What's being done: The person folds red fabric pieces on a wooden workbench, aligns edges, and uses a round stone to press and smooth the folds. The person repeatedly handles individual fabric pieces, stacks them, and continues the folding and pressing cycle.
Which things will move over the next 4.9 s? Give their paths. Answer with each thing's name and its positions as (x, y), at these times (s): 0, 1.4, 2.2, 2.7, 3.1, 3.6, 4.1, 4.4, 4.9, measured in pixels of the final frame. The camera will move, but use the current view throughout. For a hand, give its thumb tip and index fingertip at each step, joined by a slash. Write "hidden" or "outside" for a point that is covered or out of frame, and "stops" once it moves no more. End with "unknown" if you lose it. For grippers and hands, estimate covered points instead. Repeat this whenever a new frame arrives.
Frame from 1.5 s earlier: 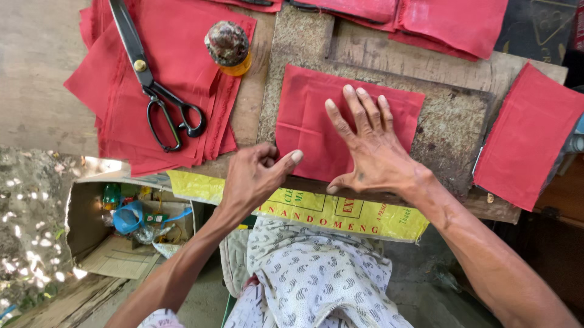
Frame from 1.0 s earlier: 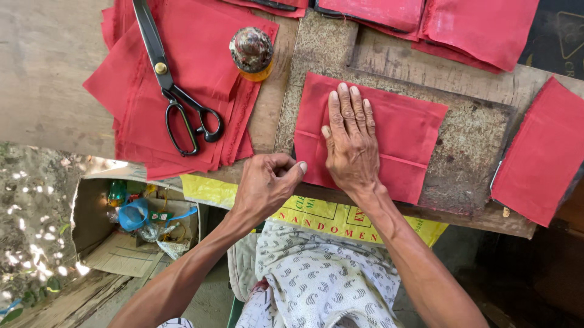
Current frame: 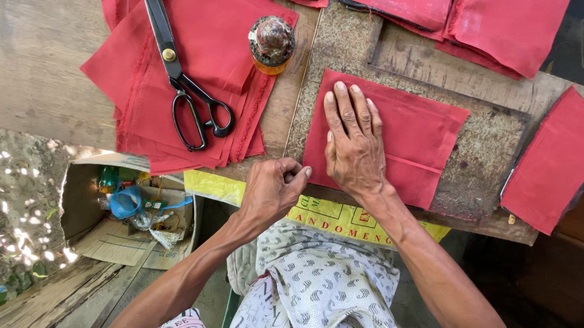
left hand: (309, 169)/(301, 178) (346, 138)/(338, 95) (349, 151)/(344, 92) (362, 139)/(369, 100) (377, 153)/(394, 122) (384, 182)/(399, 124) (395, 180)/(411, 138) (401, 203)/(417, 139) (414, 168)/(430, 131)
right hand: (332, 134)/(332, 92) (301, 171)/(309, 126) (435, 191)/(458, 169) (402, 183)/(438, 153) (412, 187)/(440, 147) (412, 197)/(445, 163) (410, 198)/(447, 165) (407, 197)/(447, 166) (408, 197)/(435, 176)

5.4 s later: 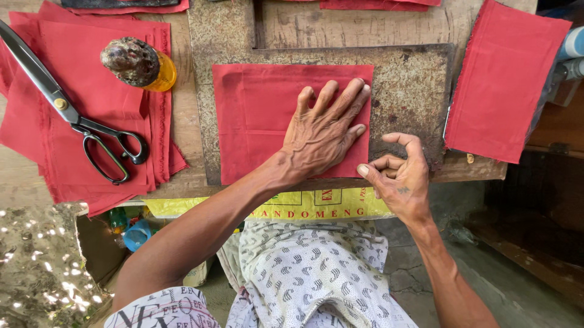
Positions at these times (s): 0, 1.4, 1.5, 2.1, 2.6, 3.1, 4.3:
round stone-topped pressing tool: (137, 64) (137, 64) (137, 64) (212, 122) (356, 177) (334, 185) (229, 105)
left hand: (361, 128)/(364, 86) (274, 171)/(318, 112) (273, 173)/(254, 116) (246, 136)/(217, 102) (351, 196)/(367, 157) (332, 200)/(340, 171) (250, 129)/(222, 96)
right hand: (361, 168)/(385, 141) (347, 178)/(373, 93) (352, 178)/(368, 93) (353, 181)/(376, 82) (361, 145)/(381, 76) (362, 141)/(392, 75) (273, 134)/(264, 95)

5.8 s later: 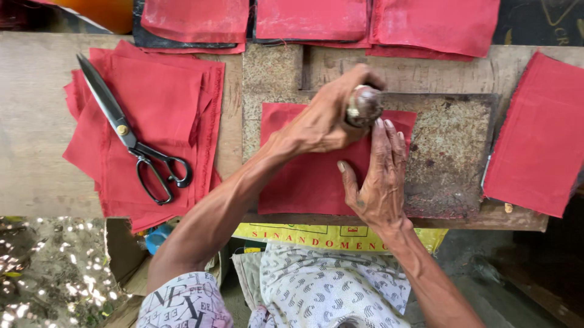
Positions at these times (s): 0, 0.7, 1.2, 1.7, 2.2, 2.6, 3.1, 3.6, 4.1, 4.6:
round stone-topped pressing tool: (364, 106) (375, 104) (422, 130) (402, 218) (422, 115) (336, 80) (302, 91) (344, 108) (261, 123) (262, 128)
left hand: (362, 124)/(375, 90) (373, 129)/(391, 94) (401, 155)/(437, 128) (388, 188)/(425, 173) (409, 130)/(434, 110) (334, 111)/(354, 69) (305, 122)/(323, 87) (347, 133)/(368, 91) (285, 142)/(283, 96) (279, 154)/(281, 113)
right hand: (340, 163)/(379, 123) (344, 163)/(376, 139) (318, 178)/(319, 159) (318, 177)/(323, 148) (321, 178)/(322, 144) (325, 178)/(323, 136) (322, 178)/(323, 139) (325, 182)/(319, 139) (327, 180)/(321, 135) (326, 177)/(322, 135)

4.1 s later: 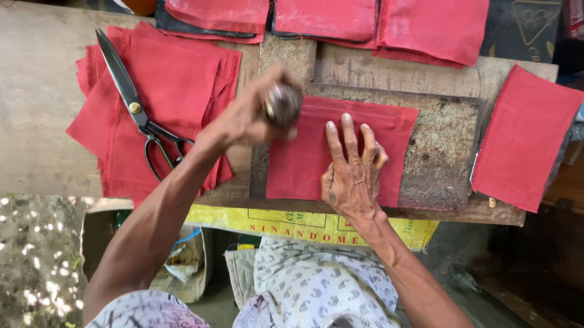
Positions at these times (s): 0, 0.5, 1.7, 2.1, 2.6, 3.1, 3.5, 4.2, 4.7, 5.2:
red fabric panel with slit: (339, 150) (339, 150) (502, 140) (507, 127) (510, 136) (525, 137) stops
round stone-topped pressing tool: (282, 105) (283, 107) (194, 108) (201, 121) stops
red fabric piece: (433, 28) (433, 28) (433, 28) (433, 28) (433, 28) (433, 28) outside outside outside (352, 139)
left hand: (299, 128)/(301, 84) (294, 139)/(298, 101) (220, 130)/(168, 67) (220, 130)/(161, 64) (189, 135)/(132, 80) (360, 69)/(359, 58) (352, 73)/(351, 59) (369, 68)/(373, 50) (412, 52)/(397, 49) (282, 145)/(282, 126)
right hand: (334, 172)/(332, 126) (333, 168)/(333, 126) (514, 170)/(550, 164) (505, 145)/(540, 132) (516, 156)/(582, 122) (413, 69)/(424, 40) (401, 40)/outside (403, 35)/outside outside (401, 202)/(392, 203)

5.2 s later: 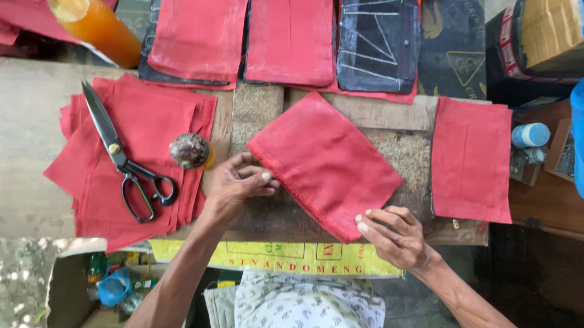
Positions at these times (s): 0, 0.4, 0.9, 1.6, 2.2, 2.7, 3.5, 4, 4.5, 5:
red fabric piece: (326, 166) (327, 158) (348, 146) (147, 209) (169, 281) (302, 257) (237, 262) (232, 262) (256, 258) (236, 256)
black patchwork panel with white stitching: hidden hidden (346, 189) (308, 177) (309, 173) (309, 172) (376, 125) (383, 146) (375, 145) (375, 145)
red fabric piece with crease: hidden hidden (315, 256) (315, 256) (315, 256) (315, 256) (315, 256) (315, 256) (296, 198) (405, 40)
left hand: (264, 172)/(264, 157) (272, 178)/(274, 165) (302, 154)/(309, 139) (88, 244)/(74, 234) (112, 277)/(127, 252) (281, 253)/(285, 246) (281, 265)/(289, 246) (270, 264)/(282, 250) (275, 270)/(286, 257) (280, 266)/(293, 253)
right hand: (374, 222)/(364, 222) (369, 214)/(363, 204) (369, 196)/(420, 173) (347, 197)/(372, 132) (340, 209)/(346, 162) (350, 172)/(354, 120) (437, 94)/(445, 81) (453, 161)/(484, 139) (281, 157)/(281, 143) outside

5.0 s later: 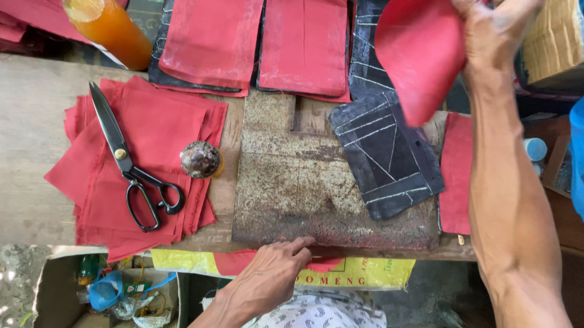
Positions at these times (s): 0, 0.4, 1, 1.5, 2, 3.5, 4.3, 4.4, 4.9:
red fabric piece: (246, 262) (247, 259) (310, 269) (309, 306) (314, 295) (308, 210) (342, 311) (326, 279) (329, 204)
black patchwork panel with white stitching: (386, 155) (386, 155) (362, 176) (337, 213) (327, 195) stops
red fabric piece with crease: (420, 55) (388, 63) stops
left hand: (289, 274)/(302, 260) (288, 269)/(299, 260) (289, 270)/(295, 263) (296, 309)/(299, 291) (294, 303)/(299, 286) (258, 210)/(248, 190) (312, 288)/(312, 240) (288, 250)/(281, 208) (288, 176)/(267, 146)
right hand: (457, 7)/outside (442, 32)/(487, 0) (396, 172)/(429, 135) (360, 171)/(329, 146) (328, 152)/(309, 119) (366, 232)/(375, 192) (387, 296)/(392, 219) (398, 265)/(396, 198) (382, 169)/(392, 139)

